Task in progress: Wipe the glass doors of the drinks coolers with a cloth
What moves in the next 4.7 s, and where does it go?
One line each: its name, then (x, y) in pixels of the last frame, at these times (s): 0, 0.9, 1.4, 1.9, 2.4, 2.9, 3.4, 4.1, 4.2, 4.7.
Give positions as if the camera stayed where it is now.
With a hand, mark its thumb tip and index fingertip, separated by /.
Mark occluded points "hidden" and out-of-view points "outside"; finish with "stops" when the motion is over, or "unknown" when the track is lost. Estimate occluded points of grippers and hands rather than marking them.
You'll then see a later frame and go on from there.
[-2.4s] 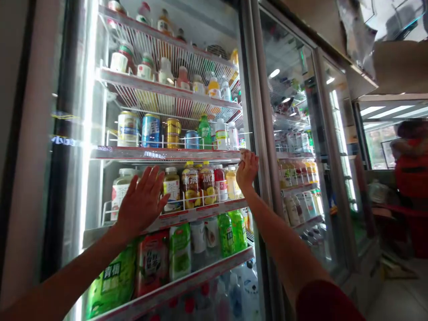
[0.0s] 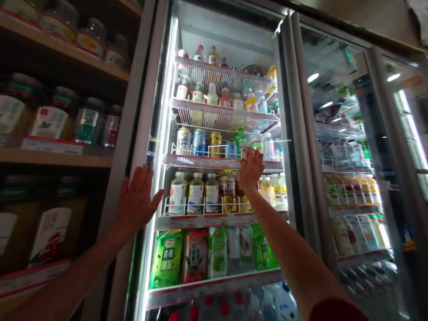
small pale wiping cloth: (247, 157) (149, 224) (220, 182) (224, 211) (261, 200) (262, 222) (220, 291) (155, 284) (150, 310) (202, 265)
right hand: (233, 168)/(235, 154) (166, 214)/(150, 207) (212, 205)/(207, 192) (228, 215)/(223, 202) (256, 217)/(255, 202) (263, 238)/(262, 222) (230, 285)/(219, 272) (169, 291)/(154, 278) (164, 306)/(145, 299) (206, 295)/(194, 282)

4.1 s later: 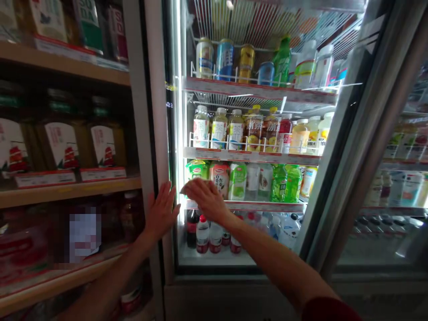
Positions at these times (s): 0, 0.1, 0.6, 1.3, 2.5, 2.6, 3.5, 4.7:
small pale wiping cloth: (189, 190) (187, 204) (226, 186) (249, 213) (291, 186) (319, 196) (230, 217) (195, 157)
left hand: (178, 204)/(176, 187) (176, 204)/(173, 188) (200, 210)/(199, 192) (235, 218)/(238, 201) (270, 208)/(275, 192) (265, 218)/(270, 202) (217, 222)/(219, 207) (181, 201)/(174, 185)
right hand: (200, 196)/(188, 186) (197, 204)/(183, 197) (228, 205)/(219, 195) (254, 217)/(245, 206) (291, 195)/(296, 182) (303, 211)/(314, 200) (239, 218)/(231, 209) (198, 179)/(187, 166)

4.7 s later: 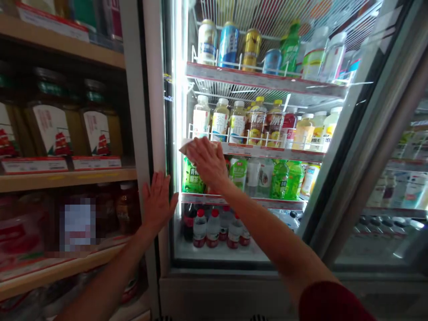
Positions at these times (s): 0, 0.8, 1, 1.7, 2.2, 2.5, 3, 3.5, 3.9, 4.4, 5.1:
small pale wiping cloth: (193, 149) (285, 145) (267, 152) (288, 150) (271, 141) (288, 127) (259, 124) (250, 102) (227, 89) (189, 66) (205, 109)
left hand: (178, 194)/(170, 177) (218, 161)/(215, 140) (226, 159)/(225, 138) (224, 159)/(226, 140) (217, 129)/(212, 104) (217, 129)/(212, 105) unknown
right hand: (195, 172)/(184, 158) (271, 158)/(279, 141) (268, 164)/(268, 147) (292, 158)/(297, 142) (283, 150)/(284, 133) (286, 137)/(296, 120) (269, 134)/(270, 114) (247, 127)/(257, 101) (285, 118)/(299, 97) (275, 124)/(284, 107) (271, 134)/(281, 111)

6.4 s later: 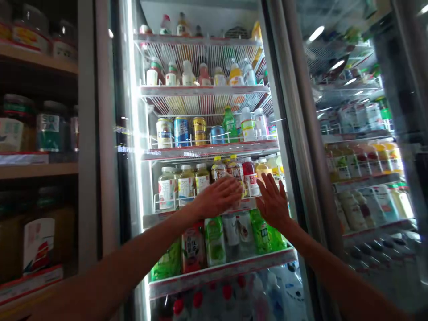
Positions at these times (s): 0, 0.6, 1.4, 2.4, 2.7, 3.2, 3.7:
small pale wiping cloth: (231, 189) (255, 166) (290, 249) (184, 298) outside (179, 275) (230, 255)
left hand: (226, 189)/(234, 177) (267, 186)/(270, 170) (202, 246)/(200, 228) outside/(150, 304) outside/(136, 305) outside/(137, 304) (194, 310)/(194, 283)
right hand: (258, 197)/(259, 180) (297, 207)/(299, 188) (286, 250)/(289, 235) (185, 315)/(174, 301) outside/(143, 317) (177, 303)/(164, 294) (231, 277)/(221, 264)

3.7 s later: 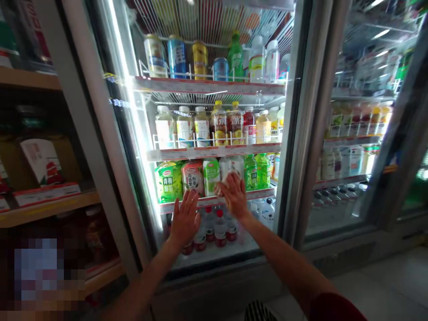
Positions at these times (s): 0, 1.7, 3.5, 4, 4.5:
small pale wiping cloth: (226, 184) (244, 168) (281, 151) (252, 116) (247, 73)
left hand: (197, 214)/(198, 196) (209, 188)/(207, 171) unknown
right hand: (226, 198)/(218, 189) (246, 174)/(245, 160) (266, 156)/(267, 143) (247, 129)/(250, 114) (245, 77)/(248, 61)

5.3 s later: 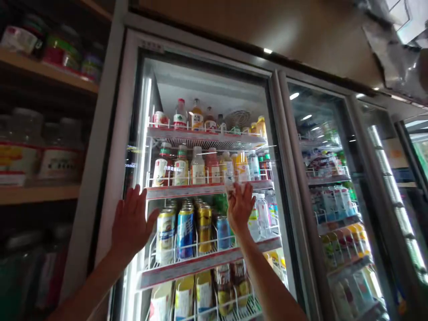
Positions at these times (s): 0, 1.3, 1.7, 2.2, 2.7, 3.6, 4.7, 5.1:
small pale wiping cloth: (236, 191) (252, 159) (245, 151) (185, 144) (149, 133) (168, 149) (159, 215) (146, 243)
left hand: (155, 209)/(144, 187) (168, 187)/(157, 167) (163, 184)/(156, 163) (141, 177)/(143, 159) (172, 141)/(167, 132) (184, 169)/(182, 155) (161, 238)/(169, 223) (145, 269)/(166, 252)
right hand: (220, 199)/(223, 185) (248, 165)/(251, 154) (237, 157)/(240, 147) (188, 148)/(190, 132) (233, 163)/(236, 150) (238, 173)/(238, 161) (237, 196)/(236, 181) (237, 199)/(236, 184)

